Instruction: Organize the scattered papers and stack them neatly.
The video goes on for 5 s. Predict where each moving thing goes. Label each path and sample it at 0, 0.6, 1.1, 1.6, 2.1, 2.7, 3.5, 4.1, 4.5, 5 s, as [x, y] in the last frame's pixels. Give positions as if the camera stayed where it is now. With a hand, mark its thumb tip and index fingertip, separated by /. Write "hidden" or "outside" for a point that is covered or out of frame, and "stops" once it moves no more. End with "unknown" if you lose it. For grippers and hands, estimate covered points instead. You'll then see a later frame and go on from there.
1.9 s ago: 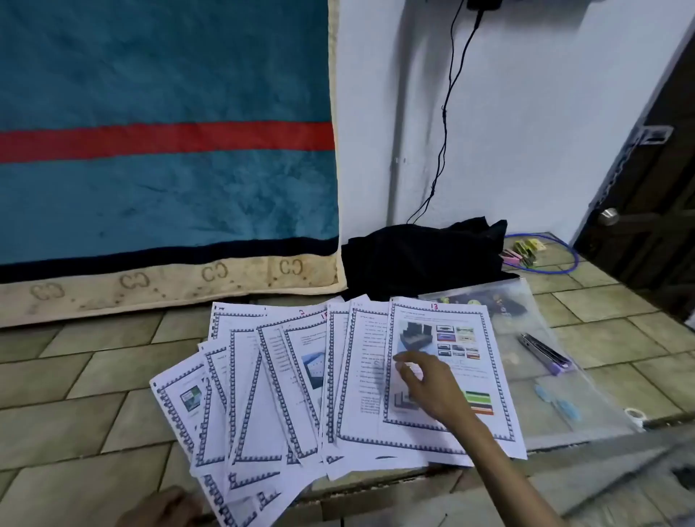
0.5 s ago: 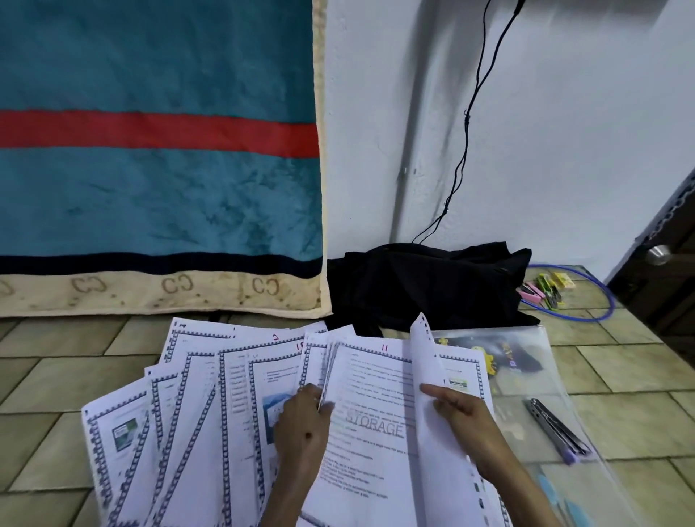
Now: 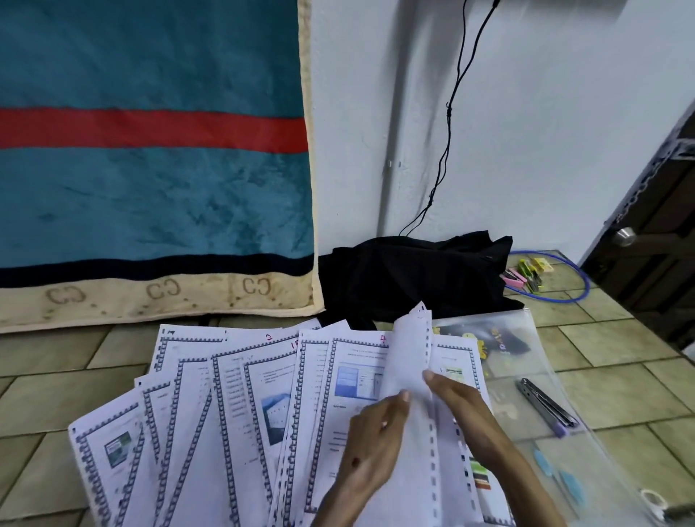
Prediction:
text sheet numbered 2: [235, 413] [235, 413] [235, 413] [235, 413] [235, 413] [235, 413] [286, 421] [336, 383] hidden hidden
bunch of printed sheets: [402, 424] [400, 426] [394, 425] [374, 423] [387, 424] [370, 417] [358, 414] [363, 417] [377, 410] [354, 416]
left hand: [410, 390]/[425, 400] [356, 394]/[349, 383] [364, 373]/[394, 395] [326, 389]/[322, 393] [311, 391]/[311, 395] [300, 394]/[298, 396] [253, 408]/[232, 399] [320, 361]/[351, 368] [272, 410]/[253, 392] [303, 361]/[355, 380]
right hand: [417, 376]/[407, 381] [419, 386]/[423, 387] [384, 377]/[389, 391] [400, 378]/[390, 370] [408, 373]/[420, 393] [376, 381]/[372, 397] [359, 395]/[348, 401] [358, 369]/[354, 382] [384, 378]/[378, 381] [340, 372]/[342, 379]

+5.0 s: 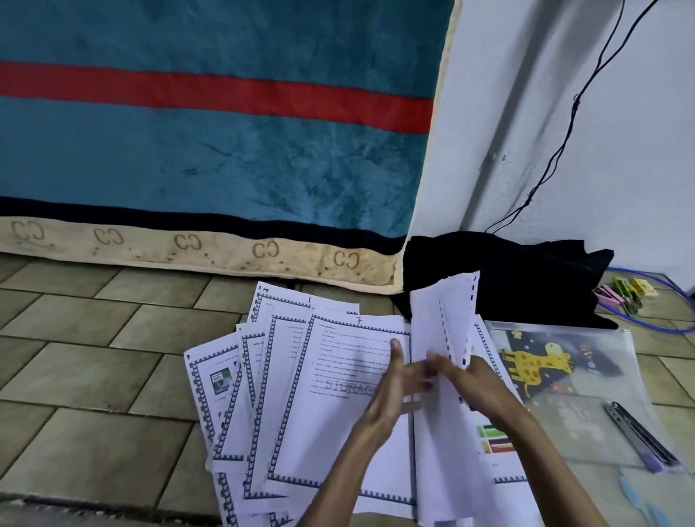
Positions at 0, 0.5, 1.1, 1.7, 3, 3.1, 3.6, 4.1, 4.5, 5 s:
text sheet numbered 1: [288, 303] [288, 303] [288, 303] [288, 303] [350, 232] [394, 262] [507, 371] [580, 428] [609, 434] [609, 434]
bunch of printed sheets: [443, 397] [416, 394] [392, 407] [350, 423] stops
left hand: [406, 334]/[442, 364] [341, 332]/[373, 362] [268, 379]/[250, 359] [228, 382]/[184, 373] [205, 336]/[205, 319] [245, 283]/[249, 271] [439, 357]/[439, 340] [478, 405]/[451, 365] [456, 392]/[437, 364] [367, 374]/[368, 353]
right hand: [428, 353]/[427, 361] [413, 351]/[415, 366] [375, 359]/[399, 326] [323, 367]/[336, 358] [410, 149]/[390, 134] [437, 161]/[416, 153] [549, 332]/[580, 321] [616, 411]/[612, 395] [468, 409]/[452, 394] [461, 408]/[444, 388]

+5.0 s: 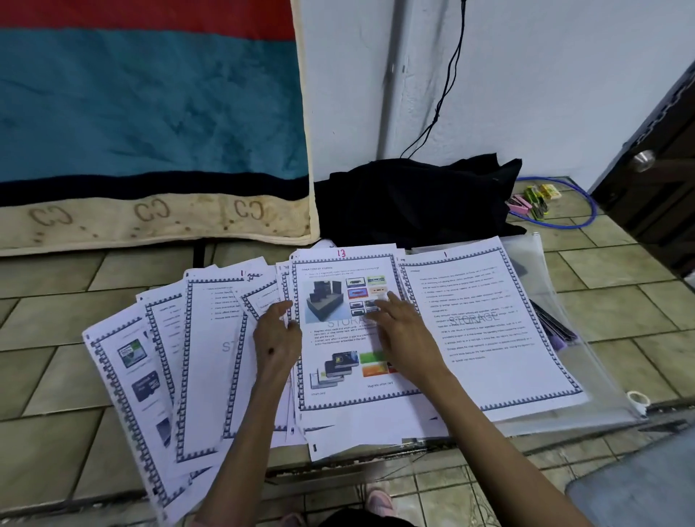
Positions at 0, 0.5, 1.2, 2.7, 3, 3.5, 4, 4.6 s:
bunch of printed sheets: [277, 375] [277, 375] [277, 375] [351, 333] [365, 334] [369, 341] [367, 341] [356, 341]
left hand: [286, 320]/[287, 300] [297, 319]/[293, 318] [292, 322]/[285, 318] [296, 297]/[293, 280] [347, 291]/[356, 288] [285, 305]/[281, 305] [315, 298]/[309, 294] [316, 296]/[306, 283]
right hand: [385, 333]/[368, 318] [369, 333]/[359, 309] [375, 350]/[372, 324] [388, 303]/[382, 271] [370, 294]/[370, 291] [381, 305]/[374, 283] [369, 303]/[377, 275] [377, 299]/[363, 290]

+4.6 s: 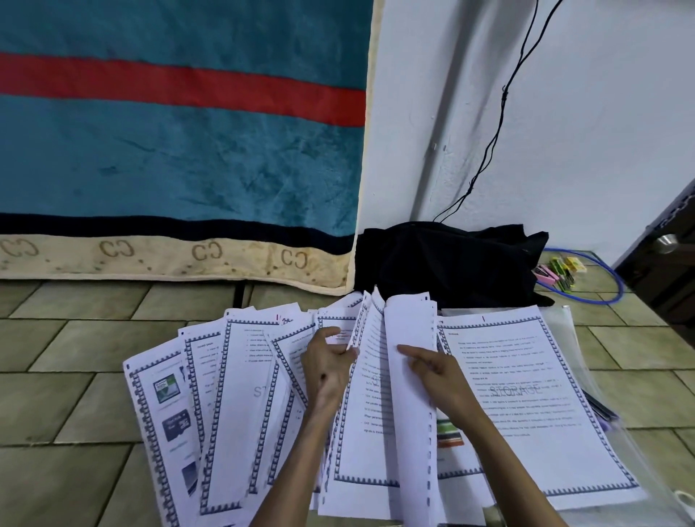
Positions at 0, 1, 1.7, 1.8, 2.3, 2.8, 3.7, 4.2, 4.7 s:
text sheet numbered 1: [529, 402] [529, 402] [529, 402] [529, 402] [529, 402] [529, 402] [555, 402] [437, 415] [506, 366]
text sheet numbered 2: [293, 353] [293, 353] [293, 353] [350, 391] [346, 393] [258, 381] [423, 402] [380, 409] [439, 359]
bunch of printed sheets: [393, 402] [410, 402] [411, 396] [414, 396] [403, 401] [325, 407] stops
left hand: [352, 349]/[342, 335] [353, 324]/[402, 345] [367, 320]/[398, 333] [350, 340]/[354, 341] [307, 359]/[301, 363] [208, 309]/[213, 313] [352, 332]/[343, 334] [381, 370]/[362, 355] [420, 331]/[428, 318]
right hand: [412, 359]/[398, 348] [410, 338]/[408, 341] [394, 353]/[394, 353] [409, 352]/[403, 346] [401, 358]/[394, 355] [355, 343]/[370, 318] [498, 356]/[515, 373] [398, 369]/[391, 372] [518, 360]/[518, 348]

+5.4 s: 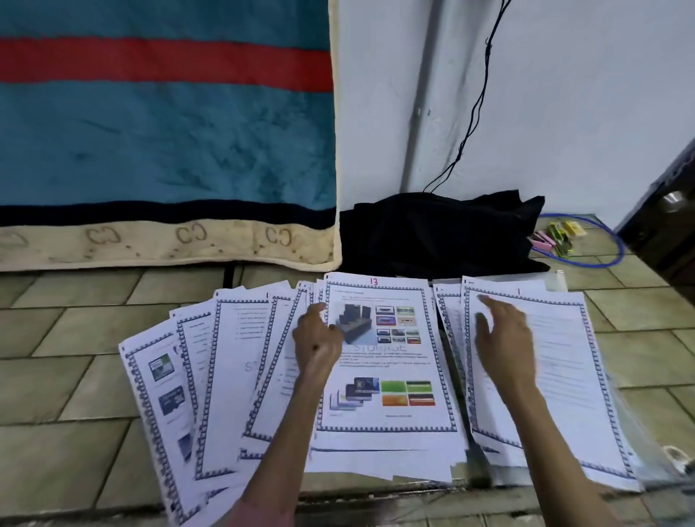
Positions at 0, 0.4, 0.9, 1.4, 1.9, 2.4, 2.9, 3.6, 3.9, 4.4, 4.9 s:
picture sheet numbered 13: [382, 359] [365, 362] [381, 367] [396, 355] [412, 357] [418, 355] stops
bunch of printed sheets: [293, 369] [303, 373] [294, 371] [309, 373] [322, 368] [328, 362] [381, 362] [372, 359] [382, 360] [374, 361] [348, 364]
left hand: [331, 323]/[320, 302] [330, 335]/[327, 326] [300, 334]/[286, 331] [305, 342]/[293, 345] [317, 327]/[315, 327] [320, 318]/[336, 332] [333, 352]/[299, 339] [337, 293]/[363, 313] [329, 340]/[314, 333] [339, 307]/[344, 312] [341, 297]/[356, 319]
right hand: [478, 317]/[483, 295] [356, 367]/[359, 330] [359, 360]/[368, 336] [349, 359]/[341, 336] [371, 344]/[352, 327] [367, 341]/[371, 355] [432, 338]/[413, 312] [388, 328]/[385, 321] [404, 335]/[402, 291] [391, 329]/[388, 316] [365, 329]/[370, 315]

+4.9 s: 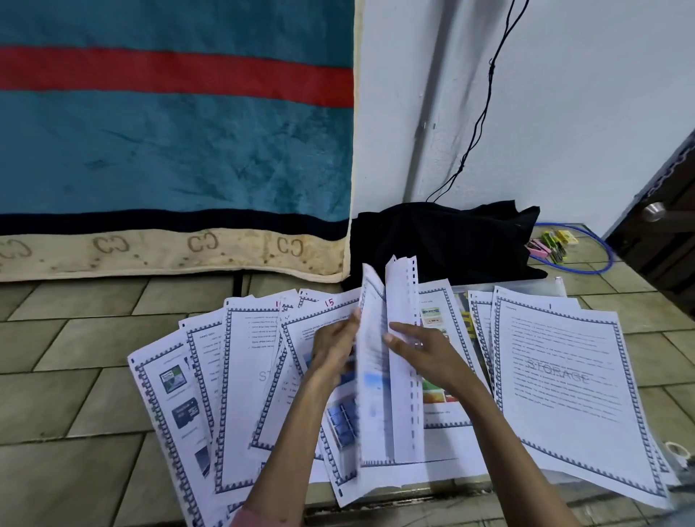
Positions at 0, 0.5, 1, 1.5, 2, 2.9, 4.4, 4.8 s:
text sheet numbered 3: [206, 354] [206, 354] [206, 354] [206, 354] [206, 354] [206, 354] [178, 389] [180, 381]
bunch of printed sheets: [391, 369] [382, 374] [379, 376] [399, 370] [366, 377] [339, 381] [310, 387] [310, 387]
left hand: [358, 304]/[371, 326] [317, 333]/[298, 342] [340, 305]/[346, 314] [293, 352]/[282, 349] [262, 355]/[256, 344] [243, 316]/[281, 332] [126, 372]/[127, 365] [155, 364]/[157, 355]
right hand: [384, 336]/[385, 322] [384, 340]/[385, 313] [372, 339]/[371, 323] [404, 332]/[402, 338] [370, 346]/[383, 294] [317, 341]/[319, 279] [240, 409]/[244, 366] [251, 385]/[256, 355]

